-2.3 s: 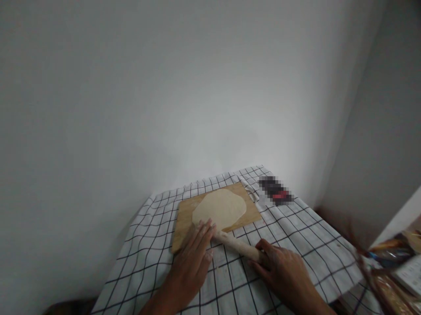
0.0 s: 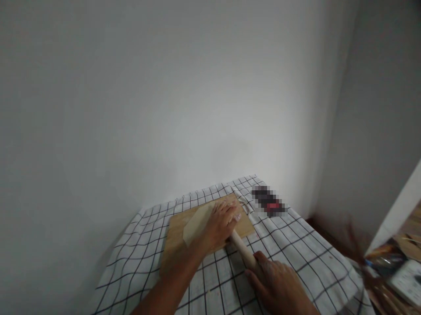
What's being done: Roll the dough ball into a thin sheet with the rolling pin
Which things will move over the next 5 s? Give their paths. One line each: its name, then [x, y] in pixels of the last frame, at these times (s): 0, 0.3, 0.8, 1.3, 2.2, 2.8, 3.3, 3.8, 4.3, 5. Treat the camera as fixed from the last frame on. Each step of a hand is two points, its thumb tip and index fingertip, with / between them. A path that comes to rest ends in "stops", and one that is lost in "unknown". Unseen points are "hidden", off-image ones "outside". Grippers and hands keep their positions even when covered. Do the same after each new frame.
wooden rolling pin: [239, 243] [246, 236] [241, 238] [245, 245] [239, 246] [248, 234] [237, 230] [243, 227] [239, 234] [244, 229]
left hand: [239, 217]/[242, 207] [268, 206]/[267, 199] [247, 203]/[252, 197] [245, 234]/[251, 218] [237, 240]/[243, 222] [263, 214]/[262, 199] [239, 218]/[243, 208] [257, 205]/[258, 195] [240, 215]/[242, 200] [258, 206]/[256, 194]
right hand: [252, 270]/[254, 264] [254, 266]/[255, 262] [256, 270]/[253, 262] [254, 262]/[255, 265] [255, 273]/[250, 260] [256, 258]/[253, 247] [250, 251]/[248, 247] [251, 245]/[251, 248] [247, 254]/[246, 249] [248, 245]/[249, 237]

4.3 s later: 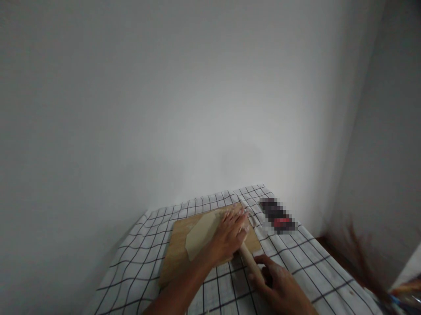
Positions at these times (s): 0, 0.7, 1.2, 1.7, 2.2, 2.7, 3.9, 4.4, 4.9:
wooden rolling pin: [244, 249] [250, 244] [237, 243] [245, 234] [239, 241] [237, 239] [230, 245] [243, 237] [241, 237]
left hand: [246, 229]/[250, 212] [266, 221]/[264, 206] [237, 227]/[238, 215] [261, 210]/[259, 200] [244, 215]/[243, 206] [242, 213]/[240, 205] [225, 228]/[226, 218] [262, 213]/[257, 201] [255, 211]/[253, 203]
right hand: [253, 274]/[251, 268] [254, 264]/[255, 254] [245, 257]/[248, 258] [248, 249]/[248, 259] [247, 262]/[246, 255] [243, 261]/[244, 245] [239, 270]/[238, 248] [244, 256]/[246, 238] unknown

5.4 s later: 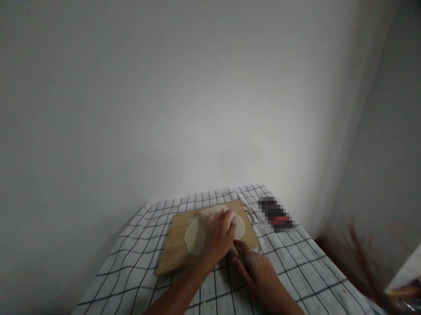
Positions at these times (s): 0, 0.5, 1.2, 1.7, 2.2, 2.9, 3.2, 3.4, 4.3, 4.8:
wooden rolling pin: [228, 242] [234, 229] [233, 227] [227, 234] [229, 228] [217, 237] [211, 247] [216, 243] [230, 231] [226, 231]
right hand: [236, 259]/[231, 245] [244, 253]/[242, 238] [242, 247]/[238, 232] [244, 262]/[230, 237] [237, 256]/[232, 248] [234, 265]/[233, 241] [233, 268]/[227, 247] [235, 267]/[227, 250] [238, 268]/[230, 247] [228, 259]/[226, 243]

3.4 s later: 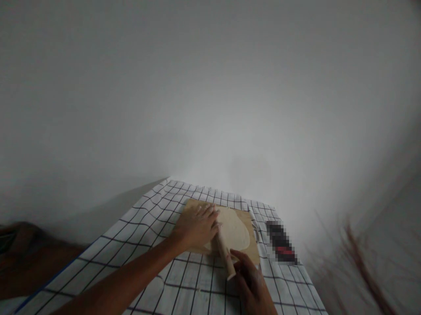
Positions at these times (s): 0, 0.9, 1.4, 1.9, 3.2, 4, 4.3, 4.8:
wooden rolling pin: [222, 242] [236, 237] [233, 236] [232, 234] [224, 247] hidden hidden [274, 230]
left hand: [220, 226]/[221, 214] [257, 220]/[254, 216] [247, 212]/[242, 208] [260, 224]/[258, 223] [232, 218]/[230, 211] [233, 232]/[237, 219] [203, 233]/[206, 219] [194, 230]/[195, 217]
right hand: [237, 272]/[231, 253] [238, 275]/[234, 252] [233, 262]/[232, 246] unknown

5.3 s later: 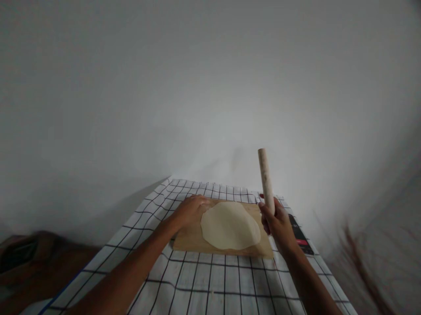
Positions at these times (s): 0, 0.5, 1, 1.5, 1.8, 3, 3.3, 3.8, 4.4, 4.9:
wooden rolling pin: [267, 186] [253, 194] [243, 199] [224, 224] [219, 228] [204, 241] [216, 232] [212, 234] [198, 245] [223, 227]
left hand: [205, 206]/[212, 204] [195, 212]/[206, 216] [194, 208]/[202, 207] [190, 198]/[199, 194] [211, 185]/[220, 182] [191, 185]/[199, 182] [222, 187]/[225, 185] [222, 205]/[225, 199] [199, 207]/[202, 198] [225, 188]/[225, 182]
right hand: [262, 203]/[261, 197] [253, 211]/[251, 207] [248, 216]/[247, 208] [238, 238]/[233, 224] [236, 250]/[229, 233] [223, 276]/[216, 247] [228, 259]/[223, 236] [225, 270]/[216, 239] [214, 288]/[209, 256] [233, 251]/[230, 232]

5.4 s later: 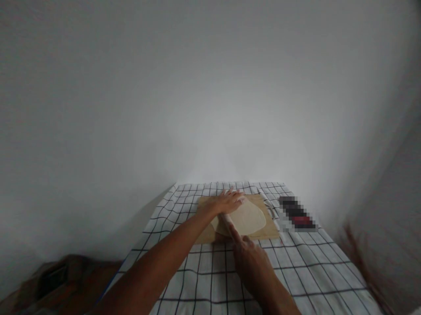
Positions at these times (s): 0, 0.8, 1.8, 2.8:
wooden rolling pin: [226, 221] [223, 224] [240, 186] [263, 173]
right hand: [241, 248]/[230, 224] [237, 253]/[234, 230] [250, 204]/[249, 199] [272, 193]/[271, 190]

